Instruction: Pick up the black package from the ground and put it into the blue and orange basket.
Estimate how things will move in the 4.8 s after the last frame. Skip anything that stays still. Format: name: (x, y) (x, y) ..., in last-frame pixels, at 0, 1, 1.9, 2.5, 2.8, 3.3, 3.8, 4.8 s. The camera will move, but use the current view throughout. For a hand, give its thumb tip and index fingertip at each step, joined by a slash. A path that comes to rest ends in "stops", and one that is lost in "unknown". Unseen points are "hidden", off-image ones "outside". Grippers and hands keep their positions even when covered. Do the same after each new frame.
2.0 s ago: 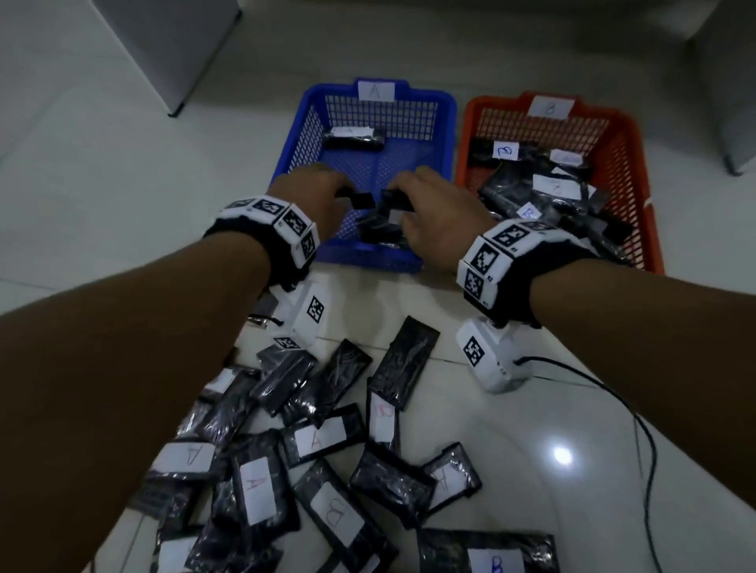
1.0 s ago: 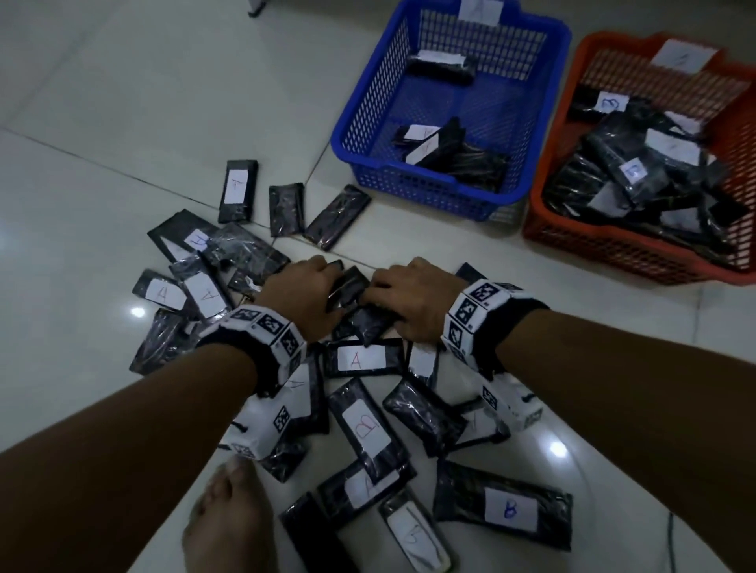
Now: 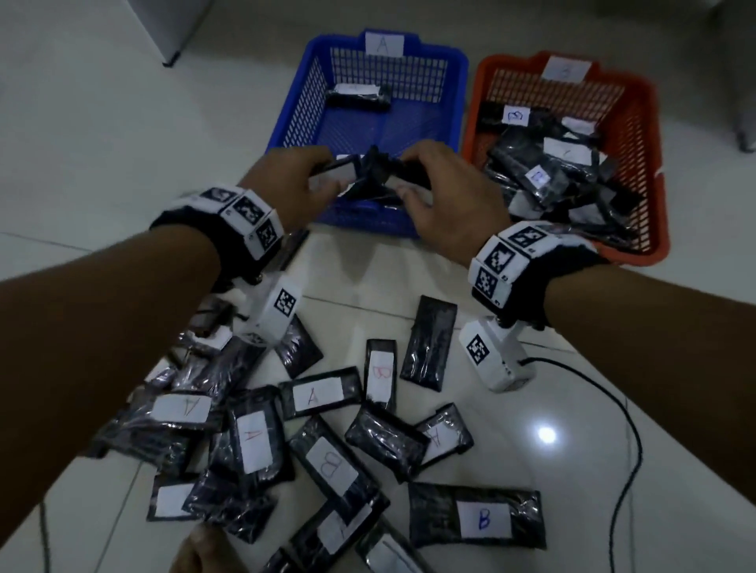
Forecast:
small black package with red B: (379, 373) (384, 369) (352, 267) (520, 143) (596, 118) hidden hidden hidden
long black package with white label: (429, 341) (432, 357) (434, 291) (608, 149) (602, 161) (622, 183) stops
glossy black package: (386, 439) (386, 439) (386, 439) (386, 439) (386, 439) (386, 439) (387, 447) (339, 228)
small black package labelled A: (441, 435) (441, 435) (441, 435) (441, 435) (441, 435) (441, 435) (423, 444) (407, 221)
left hand: (341, 178)/(329, 181) (396, 367)/(358, 339) (363, 263)/(355, 262) (512, 148)/(520, 134) (573, 115)/(619, 76) (473, 325)/(465, 307) (369, 481)/(391, 420) (348, 241)/(329, 227)
right hand: (404, 184)/(406, 160) (435, 334)/(409, 325) (424, 264)/(437, 285) (616, 160)/(612, 134) (619, 168)/(628, 129) (524, 292)/(515, 278) (436, 445)/(414, 415) (409, 235)/(404, 209)

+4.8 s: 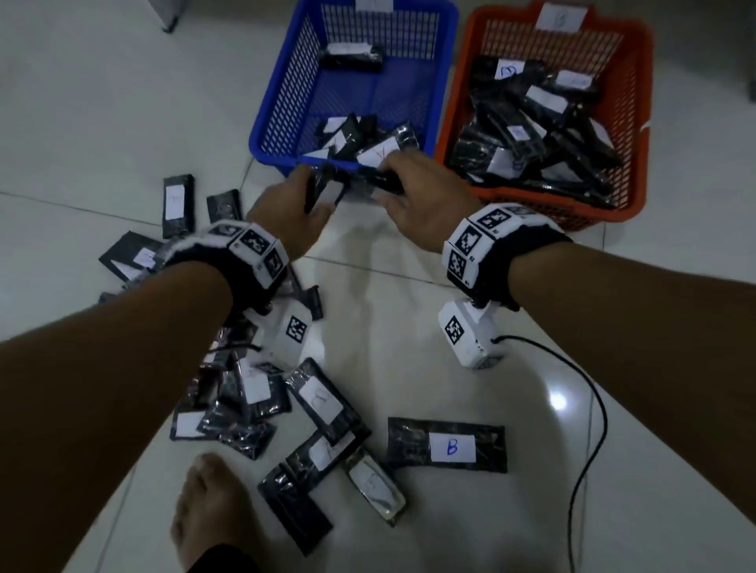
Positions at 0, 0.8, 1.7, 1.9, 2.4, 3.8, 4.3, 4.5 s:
large black package labelled B: (448, 445) (448, 445) (448, 445) (448, 445) (448, 445) (436, 438) (434, 274) (460, 170)
glossy black package: (325, 189) (313, 135) stops
small black package labelled A: (380, 180) (346, 137) hidden hidden hidden hidden hidden hidden
black package labelled A: (305, 304) (305, 304) (300, 289) (290, 285) (366, 166) hidden hidden hidden
black package with red B: (323, 399) (323, 399) (342, 311) (370, 270) (446, 164) hidden hidden hidden
black package labelled A: (327, 451) (327, 451) (327, 451) (327, 451) (327, 451) (342, 434) (368, 283) (395, 154)
left hand: (328, 200)/(312, 187) (325, 183)/(328, 170) (298, 309)/(291, 288) (287, 286)/(302, 292) (365, 176)/(353, 175) (341, 452)/(331, 422) (372, 294)/(360, 281) (392, 169)/(385, 148)
right hand: (382, 193)/(380, 169) (358, 164)/(347, 139) (344, 326)/(347, 316) (368, 279)/(375, 273) (455, 178)/(456, 157) (450, 430)/(453, 424) (446, 289)/(439, 256) (479, 186)/(477, 155)

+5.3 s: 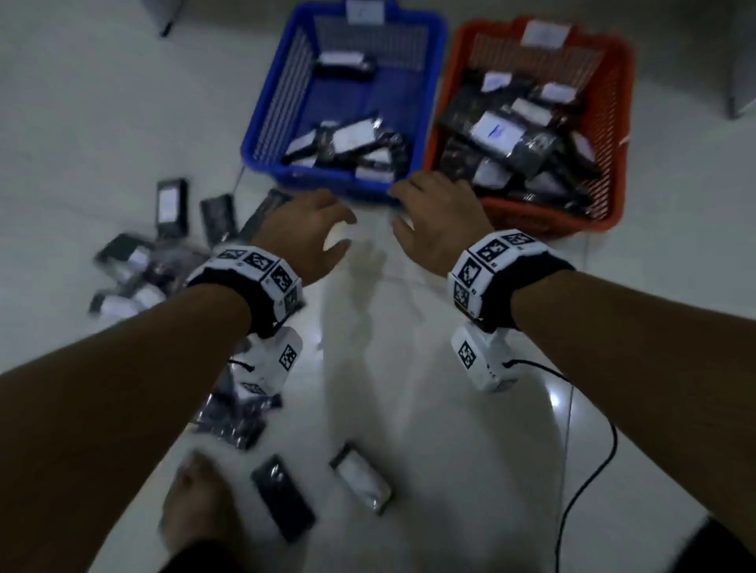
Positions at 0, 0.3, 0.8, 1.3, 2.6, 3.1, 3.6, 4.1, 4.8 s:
pale-faced package: (361, 477) (361, 477) (334, 433) (365, 321) hidden (478, 113) stops
plain black package: (283, 497) (283, 497) (308, 475) (312, 345) hidden (357, 139) stops
glossy black package with label: (226, 314) (226, 314) (226, 314) (226, 314) (226, 314) (226, 314) (237, 301) (244, 280) (321, 134)
flat black package with label: (269, 286) (269, 286) (269, 286) (269, 286) (269, 286) (269, 286) (258, 279) (323, 275) (364, 129)
left hand: (351, 246)/(352, 225) (284, 480)/(301, 421) (309, 486)/(299, 461) (321, 350)/(313, 340) (357, 112)/(367, 58) (226, 296)/(227, 270) (244, 323)/(226, 283) (242, 265)/(254, 279) (319, 136)/(317, 130)
right hand: (392, 217)/(392, 189) (328, 425)/(346, 395) (340, 448)/(344, 420) (357, 338)/(367, 308) (452, 91)/(457, 60) (274, 281)/(278, 265) (261, 293)/(265, 267) (314, 254)/(311, 261) (380, 135)/(374, 119)

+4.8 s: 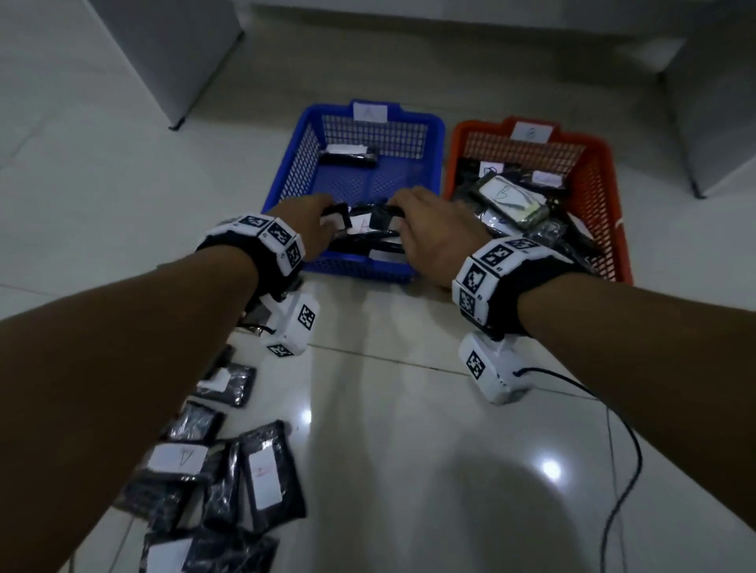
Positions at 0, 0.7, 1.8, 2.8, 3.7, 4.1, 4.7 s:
glossy black package with label: (337, 219) (304, 230) (304, 230) hidden hidden hidden hidden
short black package: (223, 305) (224, 306) (250, 315) (386, 139) (395, 177) hidden hidden
long black package: (267, 307) (262, 312) (314, 294) hidden hidden hidden hidden
left hand: (337, 221)/(332, 215) (223, 275)/(213, 269) (258, 293)/(265, 302) (395, 146)/(387, 123) (453, 206)/(445, 201) (344, 211)/(334, 197) (103, 349)/(82, 352)
right hand: (401, 222)/(393, 208) (254, 278)/(241, 279) (298, 270)/(302, 277) (421, 127)/(425, 127) (517, 161)/(526, 145) (362, 194)/(364, 174) (147, 287)/(169, 273)

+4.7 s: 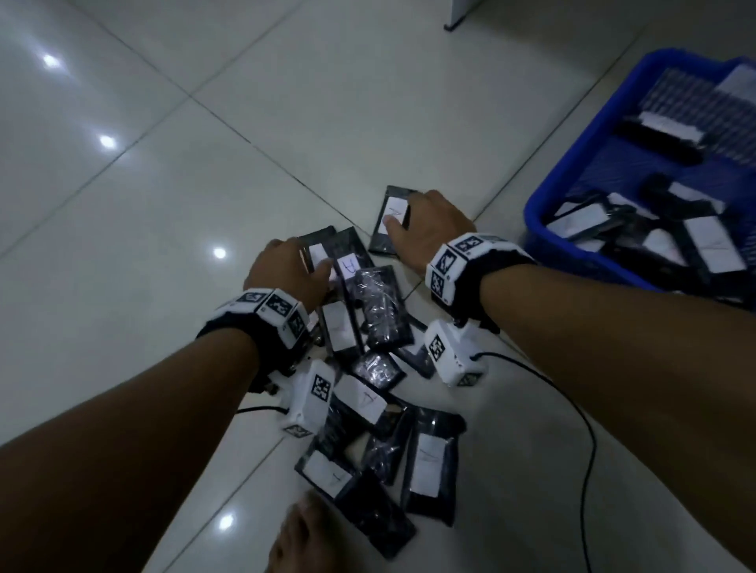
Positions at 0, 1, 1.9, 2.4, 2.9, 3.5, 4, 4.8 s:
black package with red A: (393, 219) (460, 233) outside outside (745, 205) (745, 205) hidden hidden
black package with blue A: (350, 262) (416, 308) (695, 196) hidden hidden hidden hidden hidden
black package labelled A: (411, 344) (411, 344) (411, 344) (411, 344) (437, 361) (467, 280) (645, 214) hidden
crinkled black package: (382, 307) (382, 307) (382, 307) (382, 307) (467, 325) (553, 317) outside hidden
black package with white label: (318, 254) (318, 254) (318, 254) (318, 254) (318, 254) (318, 254) (323, 260) (330, 270)
left hand: (329, 258)/(307, 248) (399, 315)/(418, 274) (661, 217)/(652, 206) (626, 215)/(626, 173) (448, 376)/(417, 339) (489, 288)/(469, 283) (655, 226)/(653, 209) (346, 306)/(345, 279)
right hand: (390, 214)/(406, 204) (469, 262)/(475, 227) outside (702, 235)/(710, 204) (478, 378)/(480, 322) (558, 297)/(560, 303) outside (446, 285)/(445, 256)

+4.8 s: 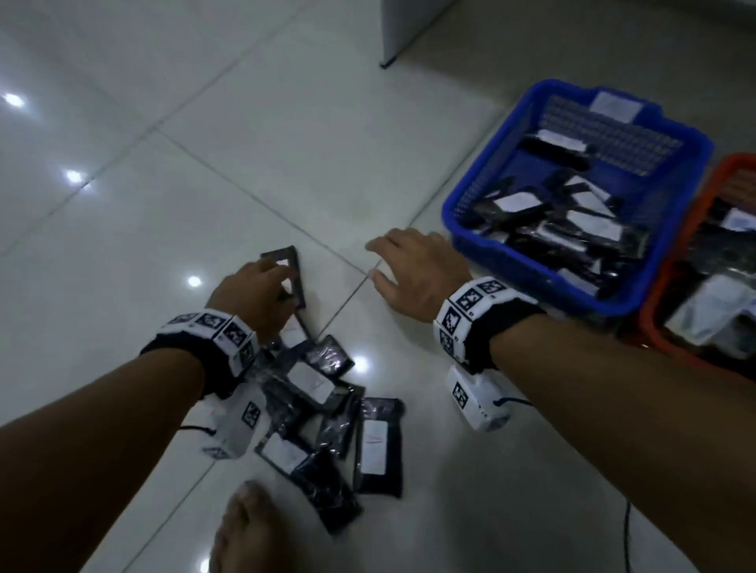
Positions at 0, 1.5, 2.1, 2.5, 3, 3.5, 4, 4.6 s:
black package with white label: (285, 275) (352, 245) (511, 195) (510, 185) (510, 185) (510, 185) hidden hidden
black package with red A: (311, 383) (419, 298) (599, 214) hidden hidden hidden hidden hidden
slim black package labelled A: (328, 357) (328, 357) (328, 357) (328, 357) (359, 346) (361, 322) (552, 191) hidden
slim black package labelled A: hidden hidden hidden hidden (306, 293) (323, 296) (488, 201) hidden
left hand: (293, 302)/(293, 279) (357, 235)/(342, 230) (518, 200)/(518, 188) (516, 195)/(534, 154) (293, 299)/(291, 277) (321, 303)/(315, 284) (476, 204)/(480, 187) (501, 214)/(506, 180)
right hand: (374, 275)/(374, 252) (425, 326)/(426, 281) (587, 232)/(609, 200) (572, 213)/(586, 168) (362, 336)/(358, 310) (375, 328)/(378, 315) (552, 205)/(552, 179) (578, 224)/(575, 177)

